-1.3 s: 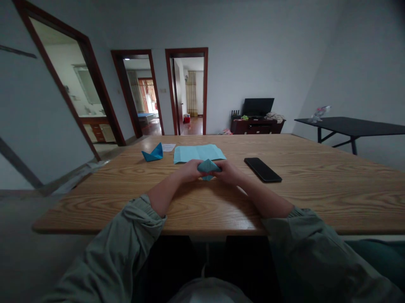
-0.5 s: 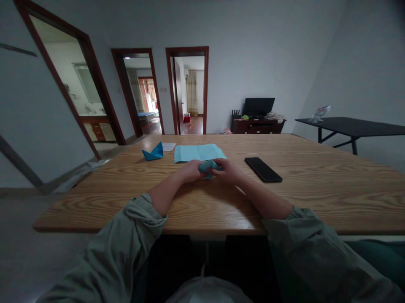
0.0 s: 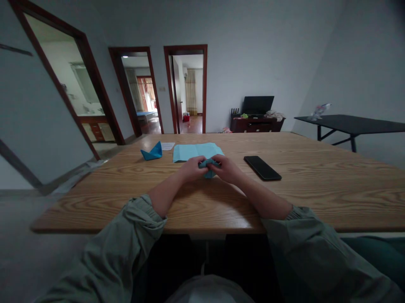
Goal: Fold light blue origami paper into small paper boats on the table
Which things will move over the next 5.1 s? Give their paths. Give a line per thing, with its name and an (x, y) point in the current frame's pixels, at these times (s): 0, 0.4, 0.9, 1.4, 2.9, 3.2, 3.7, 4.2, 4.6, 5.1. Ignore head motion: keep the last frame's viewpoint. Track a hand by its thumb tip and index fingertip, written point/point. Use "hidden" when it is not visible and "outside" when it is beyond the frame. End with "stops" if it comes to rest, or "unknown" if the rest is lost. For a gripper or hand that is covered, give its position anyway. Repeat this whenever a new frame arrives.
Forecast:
left hand: (208, 169)/(208, 167) (208, 166)/(207, 162) (208, 165)/(207, 163) (204, 166)/(206, 166) (194, 169)/(200, 171) (195, 170)/(202, 174) (200, 170)/(201, 170) (199, 174)/(196, 171) (192, 170)/(188, 169) (191, 167)/(189, 166)
right hand: (210, 165)/(209, 166) (211, 165)/(211, 167) (210, 166)/(210, 167) (209, 167)/(210, 167) (224, 168)/(221, 169) (224, 168)/(221, 170) (224, 167)/(221, 169) (221, 172)/(221, 170) (222, 172)/(226, 173) (224, 166)/(226, 167)

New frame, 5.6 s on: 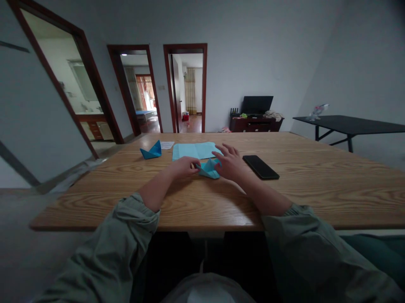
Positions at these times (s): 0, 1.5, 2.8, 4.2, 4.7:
light blue paper boat: (209, 168) (196, 158) (132, 155) (128, 155) (128, 155)
light blue origami paper sheet: (197, 150) (197, 150) (197, 150) (216, 160) (205, 160)
left hand: (199, 171)/(200, 169) (189, 163)/(187, 162) (133, 148)/(130, 142) (200, 165)/(204, 162) (192, 170)/(194, 168)
right hand: (218, 165)/(212, 154) (222, 158)/(221, 148) (224, 161)/(222, 159) (226, 157)/(224, 157) (215, 174)/(211, 162)

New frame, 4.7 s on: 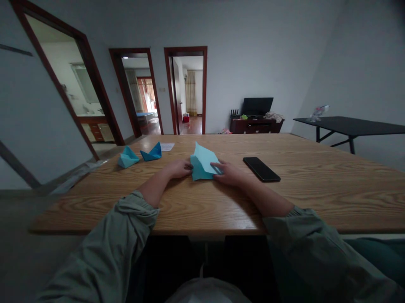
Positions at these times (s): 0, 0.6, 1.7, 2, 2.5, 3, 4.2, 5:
light blue origami paper sheet: (205, 162) (203, 175) (204, 168) stops
right hand: (215, 176)/(211, 164) (215, 173)/(210, 176) (217, 174)/(217, 176) (218, 172)/(219, 174) (218, 167)/(223, 175) (218, 169)/(223, 172) (219, 172)/(217, 170) (217, 172)/(214, 169)

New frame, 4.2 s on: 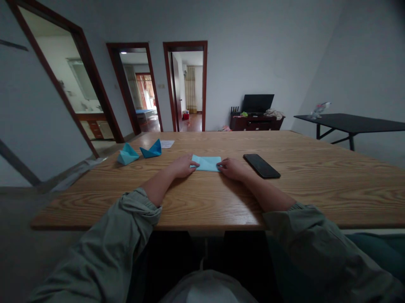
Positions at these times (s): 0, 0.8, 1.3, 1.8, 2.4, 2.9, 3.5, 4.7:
left hand: (196, 169)/(199, 166) (209, 178)/(212, 171) (207, 177)/(209, 169) (206, 176)/(208, 168) (206, 176)/(207, 168) (204, 173)/(206, 168) (198, 169)/(197, 144) (212, 178)/(219, 167)
right hand: (219, 169)/(217, 167) (217, 169)/(215, 166) (216, 170)/(215, 165) (247, 158)/(259, 151) (249, 163)/(265, 155) (225, 161)/(229, 159) unknown

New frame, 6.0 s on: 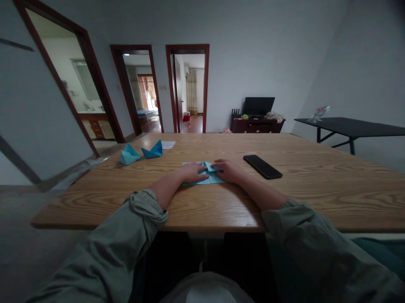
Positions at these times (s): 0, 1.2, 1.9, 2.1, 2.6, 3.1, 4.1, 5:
light blue origami paper sheet: (207, 173) (204, 175) (205, 174) (200, 173) (194, 173) (201, 172) (204, 173) (204, 173)
left hand: (209, 177)/(208, 169) (207, 177)/(206, 167) (206, 174)/(205, 163) (197, 167)/(189, 163) (191, 163)/(188, 160) (197, 167)/(200, 162) (200, 175)/(205, 172) (203, 176)/(206, 174)
right hand: (218, 172)/(211, 166) (212, 177)/(205, 173) (210, 179)/(214, 167) (209, 178)/(215, 168) (203, 181)/(203, 169) (207, 179)/(210, 171) (209, 180)/(207, 170) (211, 180)/(206, 171)

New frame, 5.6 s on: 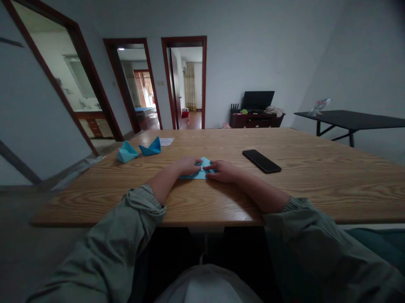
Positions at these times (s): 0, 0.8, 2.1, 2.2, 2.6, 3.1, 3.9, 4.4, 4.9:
light blue origami paper sheet: (202, 170) (202, 170) (205, 170) (206, 171) (205, 171) (203, 167) (211, 147) (213, 156) (211, 164)
left hand: (201, 169)/(203, 164) (201, 166)/(202, 159) (199, 170)/(200, 171) (199, 169)/(200, 169) (199, 171)/(200, 164) (200, 172)/(198, 153) (206, 150)/(212, 149) (205, 171)/(212, 157) (203, 176)/(208, 169)
right hand: (208, 176)/(204, 169) (207, 181)/(204, 166) (214, 173)/(212, 170) (215, 169)/(217, 171) (215, 166)/(214, 163) (213, 169)/(212, 160) (215, 154)/(206, 149) (220, 152)/(209, 160) (223, 165)/(227, 164)

